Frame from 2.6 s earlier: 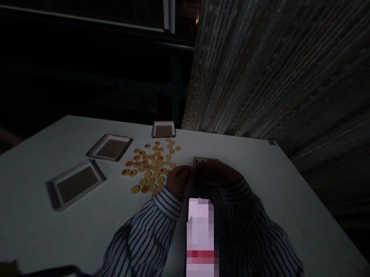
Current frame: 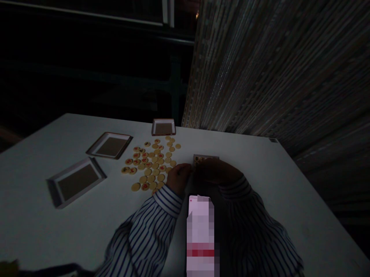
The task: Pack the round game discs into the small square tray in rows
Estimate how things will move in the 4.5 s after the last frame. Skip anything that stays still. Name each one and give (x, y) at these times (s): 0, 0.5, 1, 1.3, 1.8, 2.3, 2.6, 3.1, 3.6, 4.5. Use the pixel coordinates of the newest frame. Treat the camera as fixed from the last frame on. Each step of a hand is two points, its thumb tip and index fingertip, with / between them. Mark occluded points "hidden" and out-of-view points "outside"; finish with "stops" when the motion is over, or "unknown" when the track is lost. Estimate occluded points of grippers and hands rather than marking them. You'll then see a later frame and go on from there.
left hand: (190, 167)/(191, 167) (190, 167)/(191, 168) (191, 167)/(192, 167) (191, 168)/(191, 167) (191, 166)/(190, 167) (190, 166)/(190, 167) (190, 166)/(189, 167) (187, 164)/(186, 164) (163, 158)/(163, 158) (137, 161)/(138, 161)
right hand: (198, 174)/(199, 175) (200, 172)/(200, 171) (202, 172)/(202, 170) (205, 167)/(202, 165) (205, 155)/(203, 155) (205, 154)/(202, 154) (205, 154)/(201, 152) (205, 154)/(201, 152) (206, 154)/(201, 152) (202, 155)/(198, 154)

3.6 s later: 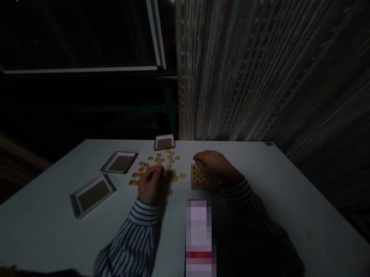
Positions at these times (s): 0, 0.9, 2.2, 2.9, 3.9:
left hand: (161, 168)/(161, 169) (141, 173)/(142, 173) stops
right hand: (197, 161)/(194, 160) (195, 163)/(192, 163) (175, 161)/(171, 158) (183, 158)/(178, 156) (182, 161)/(178, 158)

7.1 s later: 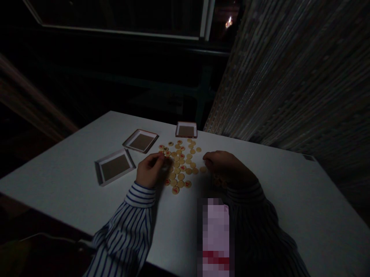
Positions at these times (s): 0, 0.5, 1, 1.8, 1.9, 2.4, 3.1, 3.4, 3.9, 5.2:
left hand: (164, 156)/(164, 155) (187, 156)/(188, 155) (189, 160)/(191, 159) (194, 165)/(196, 162) (194, 165)/(196, 161) (196, 165)/(196, 162) (194, 163)/(192, 162) (190, 161)/(189, 160) (187, 162)/(189, 160) (187, 163)/(189, 161)
right hand: (208, 162)/(205, 161) (205, 167)/(203, 165) (203, 169)/(203, 169) (201, 166)/(196, 163) (200, 166)/(197, 163) (201, 161)/(197, 163) (198, 166)/(196, 164) (202, 166)/(202, 164) (203, 167)/(204, 167) (198, 170)/(197, 169)

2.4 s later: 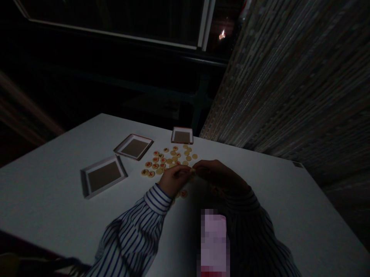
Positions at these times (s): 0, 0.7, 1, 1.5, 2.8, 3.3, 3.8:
left hand: (192, 174)/(192, 171) (190, 172)/(188, 170) (186, 170)/(185, 168) (183, 170)/(185, 168) (183, 171)/(185, 169) (184, 172)/(186, 169) (187, 174)/(189, 170)
right hand: (198, 170)/(194, 171) (194, 175)/(193, 173) (198, 174)/(198, 172) (199, 176)/(200, 175) (194, 179)/(193, 177) (194, 176)/(192, 173) (193, 175)/(190, 173)

